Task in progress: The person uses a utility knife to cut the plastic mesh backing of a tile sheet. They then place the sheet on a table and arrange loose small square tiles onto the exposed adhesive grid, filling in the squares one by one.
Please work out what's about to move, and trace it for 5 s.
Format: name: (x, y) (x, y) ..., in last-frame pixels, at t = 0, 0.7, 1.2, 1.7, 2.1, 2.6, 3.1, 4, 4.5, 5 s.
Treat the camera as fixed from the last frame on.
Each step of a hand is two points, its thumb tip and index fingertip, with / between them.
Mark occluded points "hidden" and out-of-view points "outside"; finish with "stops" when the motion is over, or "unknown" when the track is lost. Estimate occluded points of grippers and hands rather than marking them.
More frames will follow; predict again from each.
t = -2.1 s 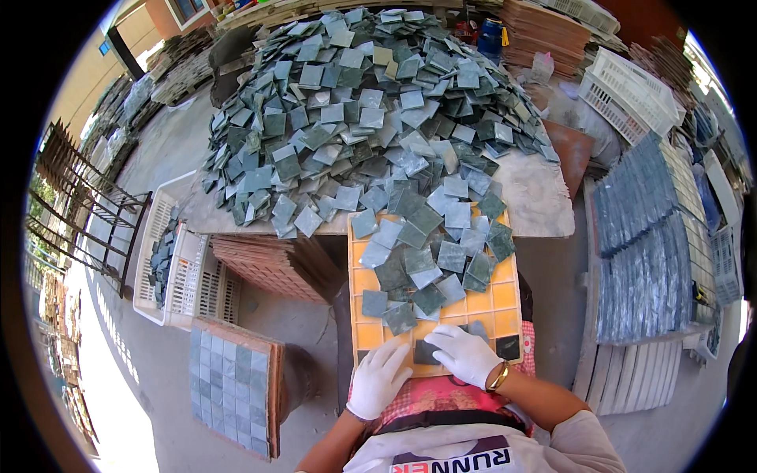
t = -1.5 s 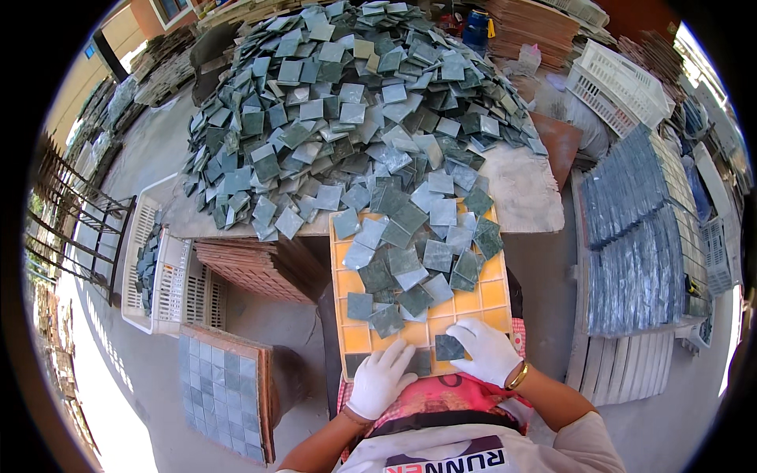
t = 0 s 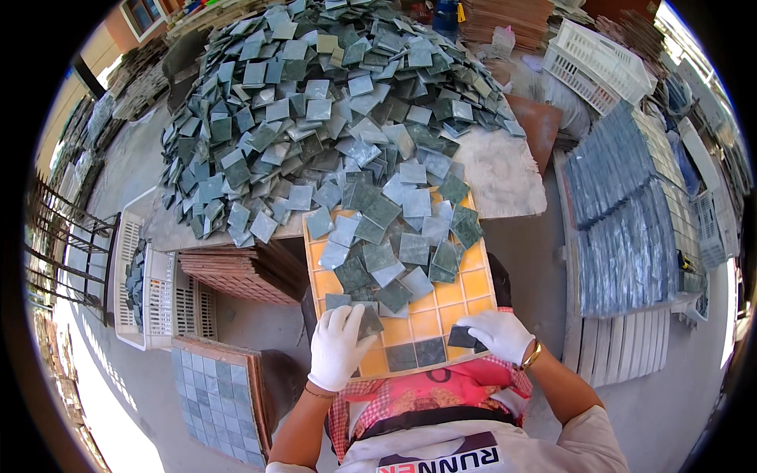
gray-green square tile: (369, 322) (375, 361) stops
dark green square tile: hidden (394, 296) (424, 296) (442, 315) (462, 313) (481, 305) (476, 313) hidden hidden (480, 312)
gray-green square tile: hidden (365, 314) (369, 315) (389, 338) (428, 331) (441, 328) (456, 318) hidden hidden hidden
blue-gray square tile: hidden hidden (392, 304) (392, 304) (392, 304) (392, 304) (392, 304) (387, 308) (392, 325) (401, 331)
blue-gray square tile: (415, 284) (415, 284) (415, 284) (415, 284) (415, 284) (415, 284) (415, 284) (420, 289) (427, 320) (422, 326)
left hand: (369, 340)/(361, 310) (377, 377)/(373, 350) (369, 332)/(368, 303) (386, 344)/(393, 330) (421, 328)/(420, 315) (434, 329)/(434, 312) (450, 335)/(450, 307) (385, 321)/(386, 301) (388, 334)/(386, 312) (403, 346)/(400, 316)
right hand: (471, 333)/(463, 326) (435, 338)/(434, 310) (428, 314)/(427, 282) (450, 330)/(444, 304) (468, 327)/(461, 302) (487, 322)/(482, 298) (481, 330)/(478, 313) (431, 305)/(421, 290) (434, 317)/(427, 305) (426, 341)/(420, 317)

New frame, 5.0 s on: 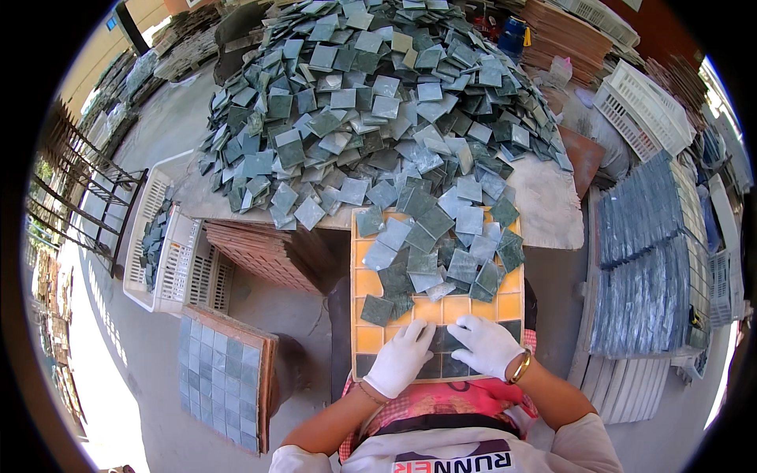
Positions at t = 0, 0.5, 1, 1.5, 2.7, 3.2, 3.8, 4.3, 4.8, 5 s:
gray-green square tile: (377, 310) (364, 309) (364, 339) (373, 338) hidden hidden hidden hidden hidden hidden
dark gray-green square tile: hidden (405, 304) (403, 338) stops
dark green square tile: hidden (397, 276) (397, 276) (397, 276) (370, 288) (374, 309) hidden hidden hidden (364, 309)
dark green square tile: hidden hidden hidden hidden (423, 276) (411, 290) (405, 308) hidden hidden hidden
blue-gray square tile: hidden hidden hidden hidden hidden hidden (426, 276) (450, 314) (463, 304) (457, 308)
gray-green square tile: hidden hidden hidden hidden hidden hidden hidden (413, 279) (420, 308) (428, 309)
left hand: (430, 354)/(434, 324) (387, 321)/(365, 292) (360, 351)/(361, 323) (365, 352)/(374, 324) (385, 321)/(378, 286) (383, 336)/(375, 303) (403, 317)/(402, 286) (420, 298)/(424, 263) (417, 323)/(411, 292) (423, 324)/(421, 292)
right hand: (453, 353)/(452, 328) (400, 318)/(414, 299) (415, 349)/(410, 326) (407, 345)/(401, 320) (415, 293)/(417, 261) (411, 312)/(416, 273) (431, 292)/(432, 261) (452, 301)/(449, 299) (468, 290)/(467, 287) (463, 311)/(462, 297)

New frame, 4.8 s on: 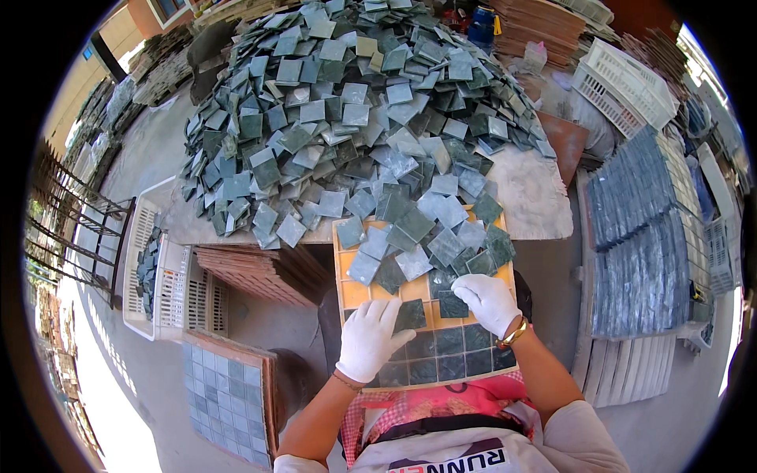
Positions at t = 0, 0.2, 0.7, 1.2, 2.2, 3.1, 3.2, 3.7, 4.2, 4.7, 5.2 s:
dark green square tile: hidden hidden (484, 266) (491, 275) (500, 303) (500, 303) (500, 303) (500, 303) (500, 303) hidden hidden
gray-green square tile: hidden hidden hidden hidden (438, 252) (440, 272) (461, 281) (471, 280) (469, 282) hidden hidden
left hand: (408, 329)/(398, 300) (415, 330)/(409, 299) (449, 355)/(443, 314) (459, 285)/(472, 253) (474, 323)/(476, 292) (444, 288)/(447, 254) (461, 297)/(465, 263) (467, 288)/(469, 268) (432, 234)/(444, 203) (410, 284)/(409, 249) (404, 290)/(397, 260)
right hand: (456, 291)/(455, 288) (454, 312)/(452, 298) (484, 283)/(497, 258) (500, 287)/(500, 274) (502, 275)/(519, 245) (496, 277)/(496, 267) (497, 275)/(497, 265) (492, 267)/(501, 246) (452, 247)/(441, 191) (465, 290)/(472, 279) (465, 296)/(468, 268)

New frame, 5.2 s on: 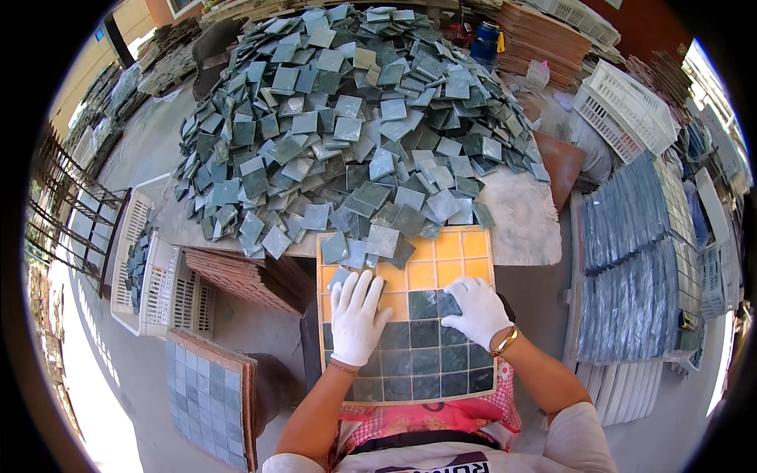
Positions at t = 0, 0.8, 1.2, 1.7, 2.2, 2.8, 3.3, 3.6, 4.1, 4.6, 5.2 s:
dark green square tile: hidden (369, 290) (369, 290) (386, 294) (396, 306) (388, 310) stops
blue-gray square tile: (339, 279) (343, 285) (343, 285) (350, 285) (344, 291) (367, 309) stops
blue-gray square tile: hidden (351, 256) (351, 256) (351, 256) (351, 256) (351, 256) (359, 256) (360, 273) (343, 301) (338, 309) (335, 308)
gray-green square tile: (334, 247) (334, 247) (334, 247) (334, 247) (334, 247) (334, 247) (338, 247) (335, 245) (298, 307) (317, 274) (339, 281)
left hand: (385, 309)/(379, 280) (449, 376)/(453, 344) (438, 350)/(437, 316) (352, 303)/(347, 267) (339, 284)/(342, 277) (368, 307)/(358, 292) (349, 263)/(339, 237) (343, 258)/(332, 230) (308, 322)/(293, 294) (325, 287)/(315, 255) (341, 292)/(337, 267)
right hand: (445, 319)/(450, 292) (460, 320)/(457, 298) (442, 302)/(439, 287) (393, 310)/(390, 279) (409, 320)/(399, 293) (390, 307)/(386, 284) (369, 266)/(374, 243) (367, 286)/(366, 254) (352, 294)/(346, 284) (348, 318)/(342, 289) (378, 275)/(382, 246)

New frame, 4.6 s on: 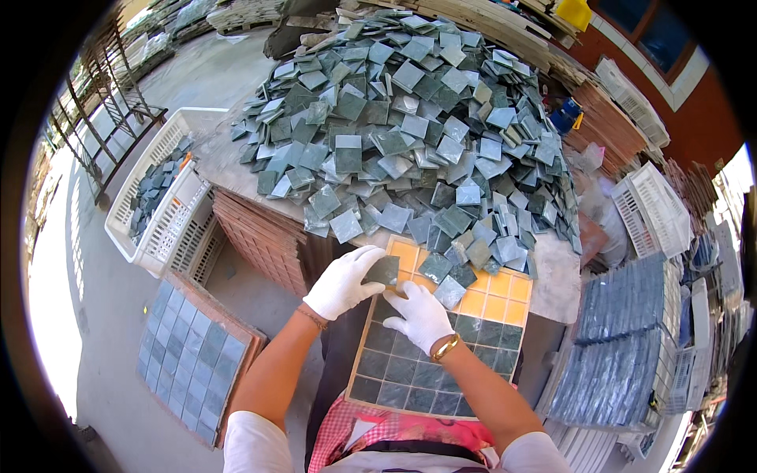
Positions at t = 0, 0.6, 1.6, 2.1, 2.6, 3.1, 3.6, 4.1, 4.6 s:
gray-green square tile: (381, 271) (394, 283) stops
dark green square tile: (435, 267) (435, 267) (425, 289) stops
dark green square tile: (462, 274) (462, 274) (462, 274) (462, 274) (461, 273) (476, 301) stops
dark green square tile: hidden hidden hidden hidden hidden (484, 257) (480, 255) (500, 285) (489, 294)
left hand: (381, 285)/(383, 252) (391, 294)/(395, 269) (417, 301)/(422, 275) (421, 308)/(428, 281) (439, 315)/(434, 307) (447, 310)/(451, 285) (455, 332)/(458, 297) (467, 307)/(479, 281) (454, 315)/(462, 287)
right hand: (388, 321)/(391, 292) (433, 289)/(446, 265) (451, 302)/(467, 287) (436, 317)/(446, 310) (446, 283)/(468, 265) (467, 315)/(474, 291) (473, 286)/(485, 265) (496, 297)/(503, 271) (483, 308)/(494, 286)

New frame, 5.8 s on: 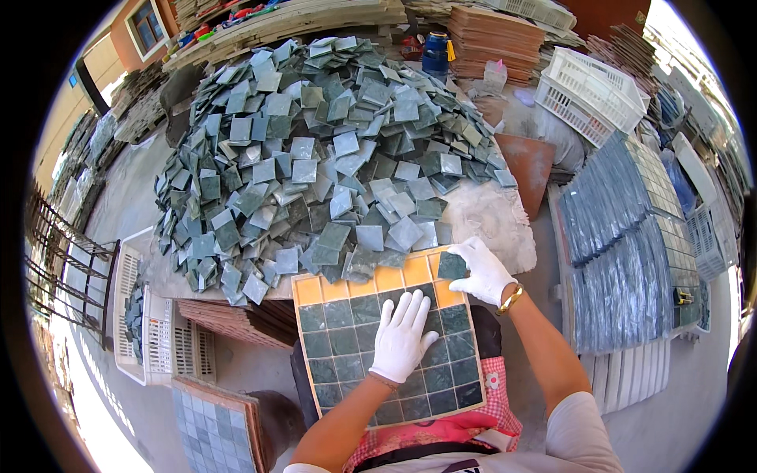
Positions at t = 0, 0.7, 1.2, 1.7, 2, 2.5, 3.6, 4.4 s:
dark green square tile: (452, 266) (450, 281) (448, 292) (448, 292) (448, 292) (448, 292) hidden hidden
dark green square tile: hidden (426, 238) (437, 254) (437, 266) (443, 264) (425, 259) hidden (419, 257)
gray square tile: (405, 233) (405, 233) (401, 241) (412, 276) (421, 273) (400, 251) hidden hidden
left hand: (434, 335)/(425, 299) (465, 330)/(458, 290) (414, 257)/(407, 231) (416, 291)/(409, 263) (424, 293)/(424, 261) (398, 273)/(393, 246) (328, 236)/(330, 228) (362, 286)/(363, 265)
right hand: (452, 287)/(452, 253) (430, 253)/(428, 224) (444, 271)/(444, 255) (446, 276)/(435, 255) (445, 275)/(440, 248) (431, 257)/(427, 246) (399, 253)/(392, 224) (424, 271)/(416, 239)

